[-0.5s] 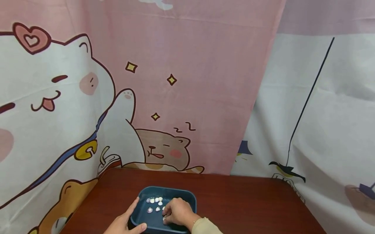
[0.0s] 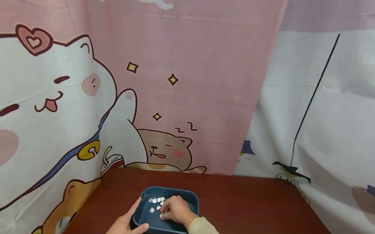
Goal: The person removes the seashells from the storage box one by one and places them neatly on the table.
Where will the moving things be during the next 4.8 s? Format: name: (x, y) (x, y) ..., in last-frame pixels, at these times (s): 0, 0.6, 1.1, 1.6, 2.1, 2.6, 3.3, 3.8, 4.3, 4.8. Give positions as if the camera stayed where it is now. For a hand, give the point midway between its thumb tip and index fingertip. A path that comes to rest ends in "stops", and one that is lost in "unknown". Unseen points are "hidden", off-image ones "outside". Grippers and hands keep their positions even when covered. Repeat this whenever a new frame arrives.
small white seashell: (161, 216) (159, 219) (159, 218) (189, 185) (203, 204) stops
right hand: (164, 218) (162, 221) (161, 220) (192, 188) (206, 206) (206, 206) (201, 182) (168, 209) (170, 213) (171, 214)

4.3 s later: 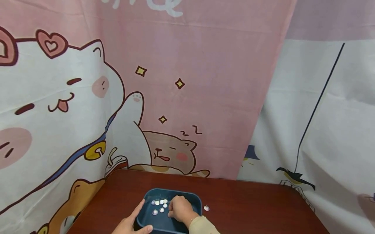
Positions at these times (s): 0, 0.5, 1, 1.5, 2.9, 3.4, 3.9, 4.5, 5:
small white seashell: hidden hidden hidden (170, 214) (167, 213) (214, 201) (213, 209) stops
right hand: (173, 216) (174, 216) (171, 213) (171, 218) (170, 215) (216, 204) (218, 212) stops

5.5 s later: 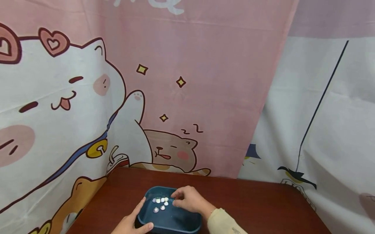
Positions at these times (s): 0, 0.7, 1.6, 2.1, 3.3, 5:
small white seashell: (162, 207) (162, 208) (161, 210) (186, 196) (217, 209) (218, 208)
right hand: (177, 202) (165, 211) (165, 214) (190, 201) (222, 211) (163, 209)

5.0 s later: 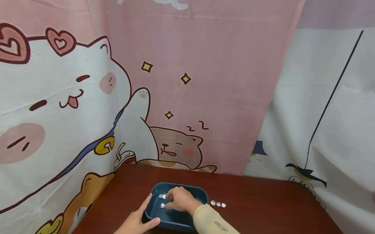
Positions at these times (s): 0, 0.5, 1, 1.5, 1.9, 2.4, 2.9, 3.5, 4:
small pinkish seashell: (162, 205) (162, 207) (175, 200) (229, 202) (228, 205) stops
right hand: (169, 205) (165, 208) (180, 202) (232, 204) (233, 208) (233, 209) (220, 188) (176, 201) (176, 204)

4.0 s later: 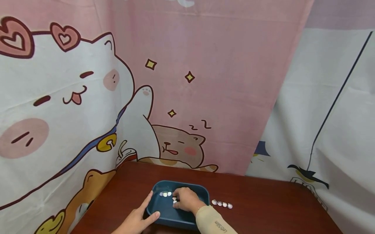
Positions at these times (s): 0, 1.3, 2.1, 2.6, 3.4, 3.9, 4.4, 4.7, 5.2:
small white seashell: (174, 198) hidden (229, 194) (235, 207) stops
small white seashell: (175, 202) hidden (176, 209) (176, 209) (176, 209) (176, 210) stops
right hand: (177, 203) (174, 208) (232, 196) (242, 209) (219, 186) (178, 208) (178, 215) (181, 214) (180, 212)

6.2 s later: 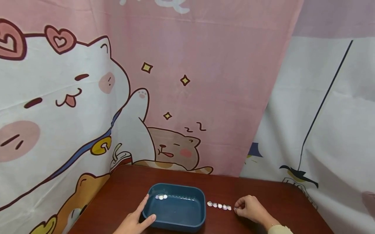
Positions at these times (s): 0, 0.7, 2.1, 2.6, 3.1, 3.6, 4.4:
small white seashell: (165, 196) (165, 196) hidden hidden (178, 203) (179, 205) (180, 210)
small cream seashell: (161, 197) (161, 197) (160, 197) (175, 206) stops
right hand: (239, 211) (238, 211) (163, 202) (175, 207) (180, 205) (182, 208) (181, 210)

